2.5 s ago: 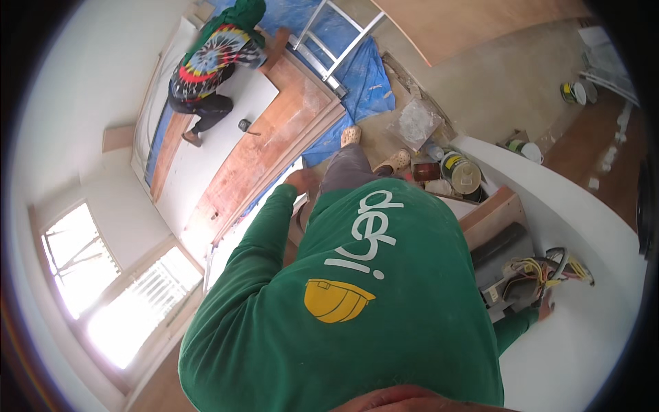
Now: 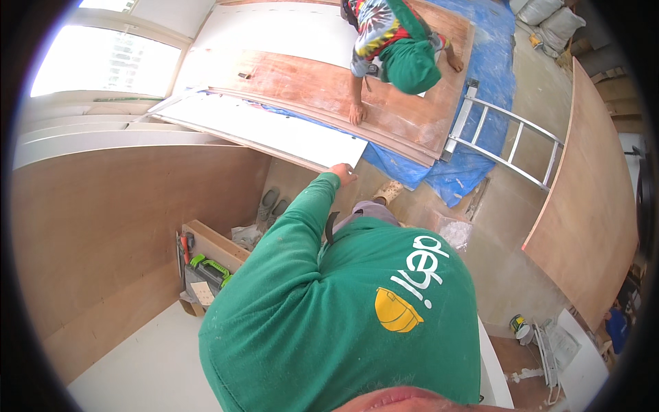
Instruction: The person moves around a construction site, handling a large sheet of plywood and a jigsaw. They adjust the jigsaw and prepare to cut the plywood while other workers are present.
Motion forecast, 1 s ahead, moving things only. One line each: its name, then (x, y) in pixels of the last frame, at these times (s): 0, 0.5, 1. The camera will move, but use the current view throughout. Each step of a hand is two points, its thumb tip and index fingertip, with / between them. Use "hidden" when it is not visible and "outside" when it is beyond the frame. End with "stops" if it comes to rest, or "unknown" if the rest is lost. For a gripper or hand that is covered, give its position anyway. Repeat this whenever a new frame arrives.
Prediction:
left hand: (356, 179)/(350, 172) (354, 186)/(351, 180) (348, 192)/(351, 192)

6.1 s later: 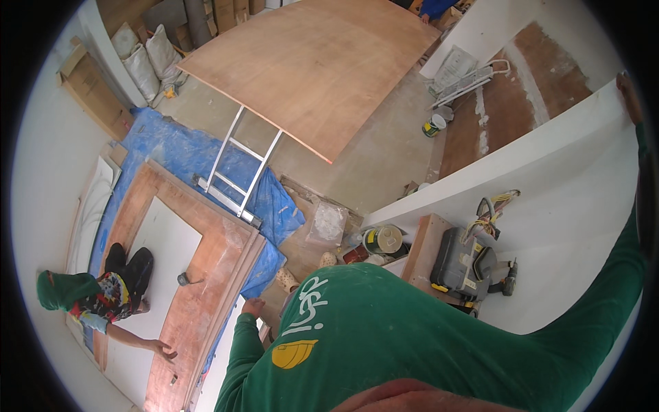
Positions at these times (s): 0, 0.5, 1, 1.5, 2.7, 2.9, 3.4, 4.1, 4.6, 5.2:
yellow pencil: hidden hidden hidden (569, 63) (269, 354) (282, 352) (267, 361) (285, 372) (286, 373) (270, 370)
small piece of whitish tape: hidden hidden hidden (571, 78) (299, 353) (305, 350) (287, 365) (287, 368) (280, 370) (274, 368)
left hand: (263, 301)/(261, 302) (266, 304)/(263, 305) (269, 311)/(265, 310) (255, 300)/(252, 299) (274, 350)/(277, 341) (289, 358)/(290, 345) (279, 361)/(281, 359) (281, 377)/(283, 368) (270, 373)/(275, 367) (265, 363)/(273, 361)

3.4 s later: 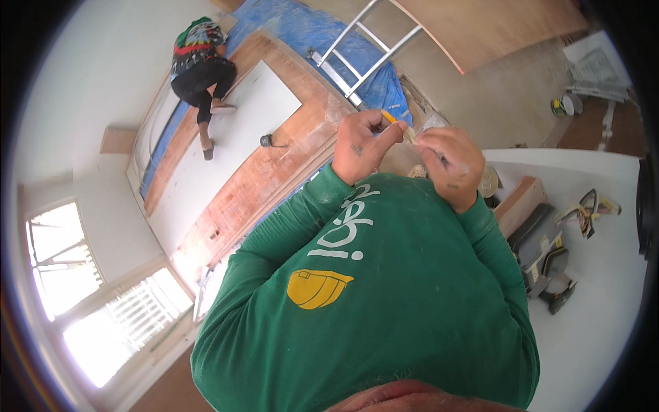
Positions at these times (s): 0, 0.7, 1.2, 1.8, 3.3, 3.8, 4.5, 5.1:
yellow pencil: (392, 121) (399, 147) (401, 146) (384, 140) (331, 207) (328, 212) (330, 192) (323, 210)
small piece of whitish tape: (409, 134) (406, 140) (396, 142) (392, 136) (452, 93) hidden hidden (452, 79)
left hand: (402, 129)/(399, 137) (398, 143)/(401, 138) (387, 137)/(391, 138) (385, 128)/(389, 137) (330, 214)/(329, 218) (325, 219)/(324, 225) (329, 200)/(326, 202) (323, 215)/(323, 220)
right hand: (426, 144)/(427, 137) (415, 136)/(415, 132) (406, 134)/(406, 128) (400, 140)/(397, 139) (449, 77)/(448, 61) (581, 73)/(581, 68) unknown

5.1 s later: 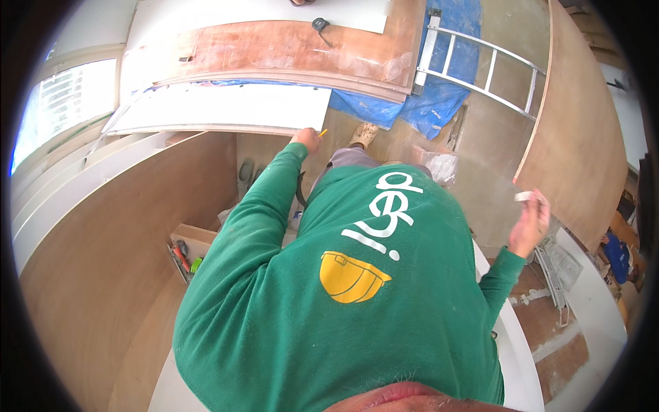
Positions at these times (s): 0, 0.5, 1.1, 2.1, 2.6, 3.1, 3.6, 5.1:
yellow pencil: (322, 133) (302, 122) (325, 53) outside outside outside outside outside
small piece of whitish tape: (523, 196) (495, 149) hidden outside outside outside outside hidden
left hand: (319, 138)/(314, 140) (298, 128)/(297, 130) (324, 57)/(321, 64) outside outside outside outside outside
right hand: (536, 199)/(538, 194) (498, 137)/(496, 133) (501, 58)/(498, 57) outside outside outside outside outside

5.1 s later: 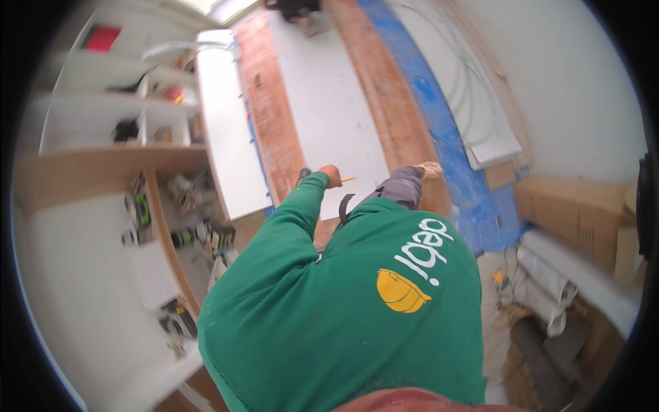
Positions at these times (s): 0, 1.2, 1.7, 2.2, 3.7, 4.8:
yellow pencil: (347, 179) (405, 83) (386, 138) (327, 91) hidden hidden
left hand: (339, 186)/(334, 183) (399, 88)/(398, 89) (384, 145)/(382, 148) (337, 90)/(337, 98) (422, 109)/(417, 110) (512, 220)/(509, 213)
right hand: (448, 281)/(447, 282) (494, 259)/(492, 258) (523, 215)/(522, 214) (526, 216)/(525, 216) (475, 269)/(471, 268) (472, 353)/(470, 350)

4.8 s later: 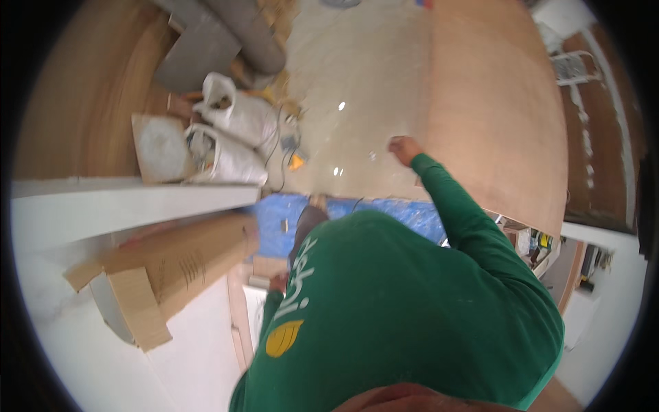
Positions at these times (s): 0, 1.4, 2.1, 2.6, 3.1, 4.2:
left hand: (291, 272)/(292, 273) (341, 13)/(336, 13) unknown
right hand: (389, 148)/(390, 149) (451, 8)/(449, 8) (451, 29)/(451, 33) (460, 14)/(460, 15) (456, 11)/(454, 11) outside

